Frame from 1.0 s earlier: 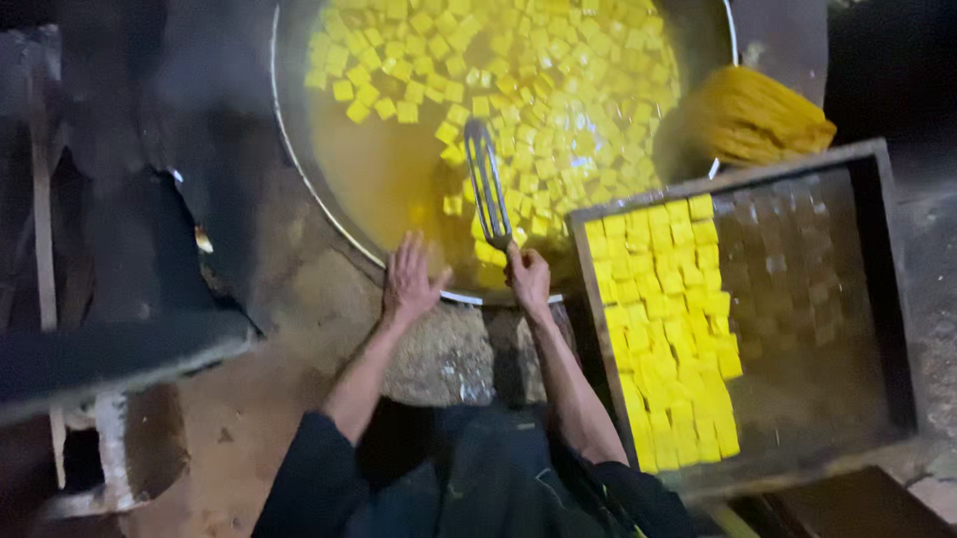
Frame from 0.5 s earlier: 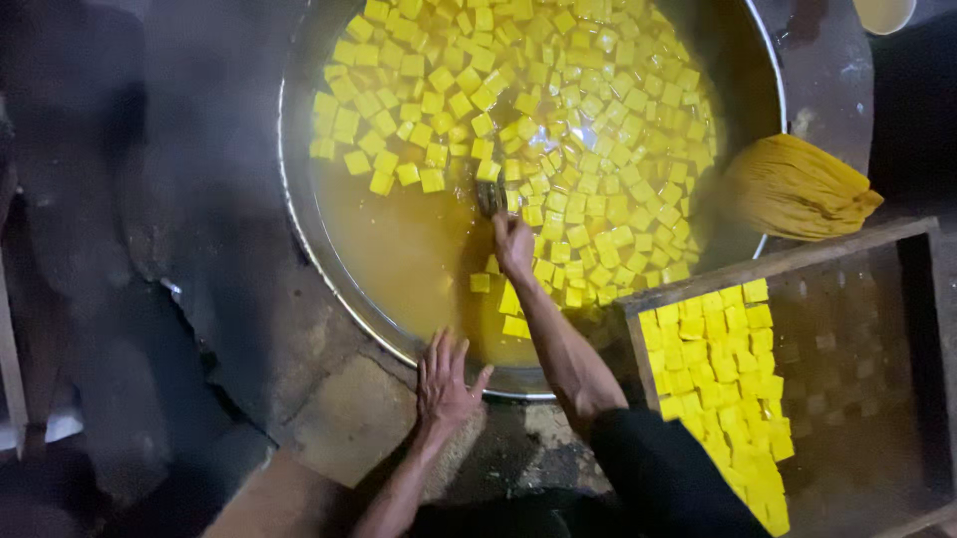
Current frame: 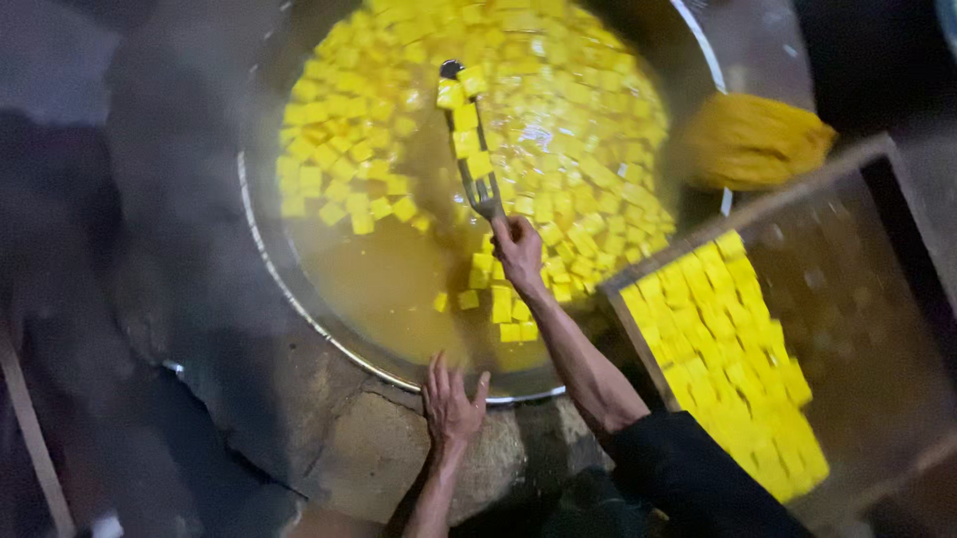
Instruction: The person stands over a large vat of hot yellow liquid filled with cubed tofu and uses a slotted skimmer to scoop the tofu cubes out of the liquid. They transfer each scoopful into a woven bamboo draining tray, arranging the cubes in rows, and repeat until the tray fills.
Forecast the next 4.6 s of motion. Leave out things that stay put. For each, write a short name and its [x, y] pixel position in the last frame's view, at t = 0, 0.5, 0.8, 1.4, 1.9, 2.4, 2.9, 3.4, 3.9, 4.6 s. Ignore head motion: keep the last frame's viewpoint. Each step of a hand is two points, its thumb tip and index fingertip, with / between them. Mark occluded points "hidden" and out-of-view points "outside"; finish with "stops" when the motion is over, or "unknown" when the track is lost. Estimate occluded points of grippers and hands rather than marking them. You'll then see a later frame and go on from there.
slotted metal skimmer: [473, 154] [653, 271] [786, 421] [849, 467] outside [847, 446] [492, 267] [480, 231] [432, 130] [770, 317]
scoopful of yellow tofu cubes: [465, 120] [654, 259] [786, 414] [830, 465] [808, 441] hidden hidden hidden hidden hidden
scoopful of yellow tofu cubes: hidden hidden hidden hidden hidden hidden hidden hidden [429, 105] [790, 299]
left hand: [485, 377]/[459, 360] [441, 370]/[430, 357] [460, 380]/[453, 372] [755, 445]/[763, 425] [819, 466]/[844, 450] [728, 484]/[723, 470] [458, 359]/[430, 339] [481, 379]/[448, 359] [461, 390]/[436, 371] [504, 344]/[497, 332]
right hand: [494, 217]/[494, 226] [668, 367]/[666, 364] [796, 507]/[794, 499] outside outside [825, 513]/[814, 513] [552, 330]/[551, 335] [491, 257]/[510, 265] [467, 207]/[469, 209] [787, 380]/[796, 378]

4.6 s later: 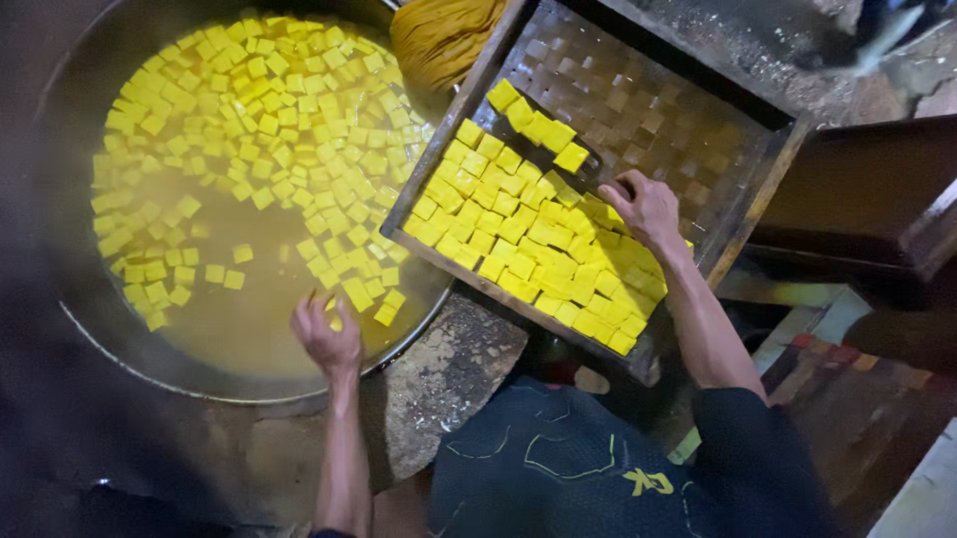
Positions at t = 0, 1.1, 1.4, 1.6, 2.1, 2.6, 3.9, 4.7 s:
slotted metal skimmer: [558, 148] [609, 217] [685, 228] [743, 302] [760, 360] [728, 208] [199, 204] [616, 183]
scoopful of yellow tofu cubes: [535, 124] [512, 156] [513, 164] [512, 161] [519, 149] hidden hidden hidden
scoopful of yellow tofu cubes: hidden hidden hidden hidden hidden hidden [164, 183] [575, 155]
left hand: [342, 304]/[330, 298] [488, 122]/[490, 124] [546, 185]/[538, 157] [552, 178]/[538, 135] [702, 268]/[705, 262] [494, 271]/[493, 258] [376, 344]/[353, 344] [342, 367]/[327, 368]
right hand: [601, 192]/[616, 185] [639, 282]/[655, 278] [683, 309]/[696, 308] [721, 381]/[728, 383] [729, 426]/[730, 426] [724, 291]/[728, 293] [232, 235]/[252, 239] [669, 223]/[679, 218]

